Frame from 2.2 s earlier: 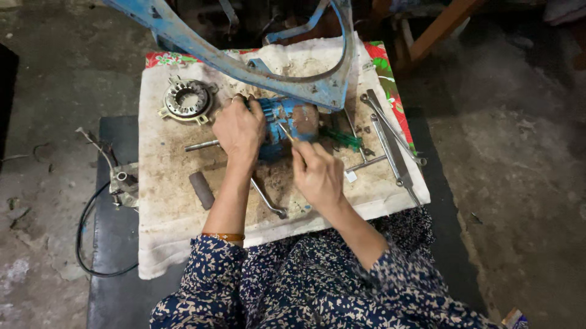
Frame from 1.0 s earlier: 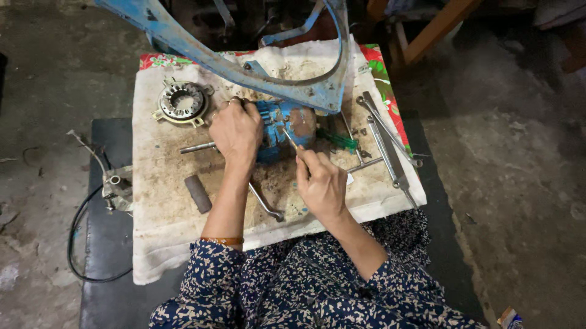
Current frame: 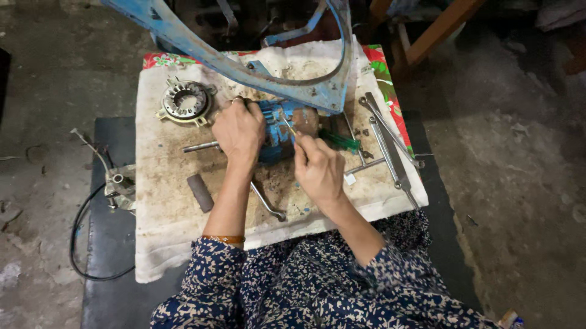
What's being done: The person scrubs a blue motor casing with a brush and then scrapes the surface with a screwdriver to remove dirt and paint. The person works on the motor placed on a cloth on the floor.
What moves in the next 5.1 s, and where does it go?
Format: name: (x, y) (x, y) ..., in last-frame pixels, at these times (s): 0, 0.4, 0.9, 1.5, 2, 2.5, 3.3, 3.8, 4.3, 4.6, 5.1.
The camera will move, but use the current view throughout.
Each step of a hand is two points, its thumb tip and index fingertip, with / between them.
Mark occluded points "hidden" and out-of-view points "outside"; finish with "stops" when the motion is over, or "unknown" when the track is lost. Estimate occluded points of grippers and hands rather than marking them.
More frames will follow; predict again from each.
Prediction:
thin screwdriver with yellowish handle: (296, 135) (294, 135) (292, 143) (292, 138) (292, 134) (294, 139) (284, 131) (293, 133) (297, 140) (292, 135) (293, 150)
right hand: (298, 148)/(298, 140) (297, 146)/(296, 140) (292, 149)/(293, 143) (294, 147)/(296, 142) (293, 141)/(295, 136) (298, 149)/(299, 144) (287, 137)/(288, 130) (294, 141)/(295, 137) (298, 148)/(299, 144) (294, 146)/(295, 140) (298, 164)/(298, 158)

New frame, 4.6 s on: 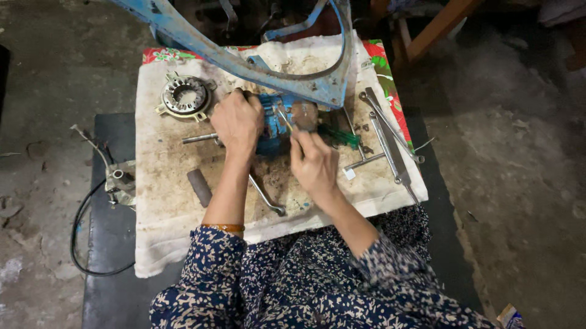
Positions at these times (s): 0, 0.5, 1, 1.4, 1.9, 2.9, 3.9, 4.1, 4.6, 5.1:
thin screwdriver with yellowish handle: (292, 129) (293, 143) (296, 151) (296, 140) (300, 152) (298, 156) (318, 149) (318, 153) (318, 147) (314, 147)
left hand: (250, 96)/(243, 105) (251, 94)/(243, 104) (251, 94)/(243, 103) (251, 94)/(243, 103) (252, 96)/(244, 104) (251, 95)/(243, 103) (251, 89)/(241, 96) (254, 85)/(243, 84) (256, 87)/(242, 96) (259, 86)/(244, 94)
right hand: (294, 140)/(295, 134) (298, 158)/(298, 151) (302, 165)/(302, 158) (300, 153)/(299, 147) (299, 155)/(298, 148) (304, 169)/(303, 161) (319, 157)/(321, 152) (324, 161)/(329, 157) (323, 155)/(328, 152) (317, 153)/(320, 151)

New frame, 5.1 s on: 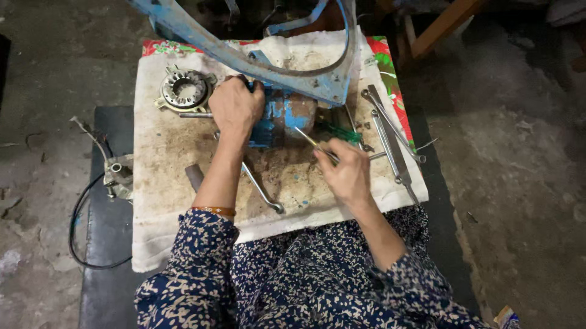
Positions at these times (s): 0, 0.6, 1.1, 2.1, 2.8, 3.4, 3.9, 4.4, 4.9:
thin screwdriver with yellowish handle: (314, 143) (326, 145) (310, 138) (311, 132) (327, 141) (324, 142) (321, 122) (326, 142) (324, 149)
right hand: (317, 150)/(320, 148) (329, 153)/(334, 151) (314, 145)/(319, 143) (317, 142)/(322, 141) (333, 151)/(336, 151) (327, 149)/(328, 141) (324, 137)/(325, 132) (329, 155)/(331, 145) (326, 159)/(326, 152)

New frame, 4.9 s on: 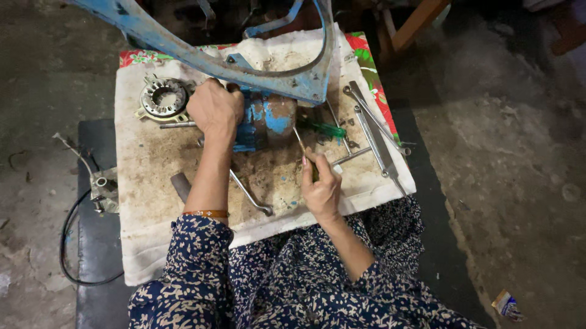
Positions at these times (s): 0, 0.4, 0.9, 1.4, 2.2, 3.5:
thin screwdriver with yellowish handle: (303, 149) (301, 146) (301, 146) (295, 130) (298, 137) (305, 130)
right hand: (306, 158)/(306, 152) (305, 156)/(305, 146) (305, 158)/(305, 149) (301, 149)/(300, 140) (301, 150)/(302, 141) (309, 142)/(310, 135)

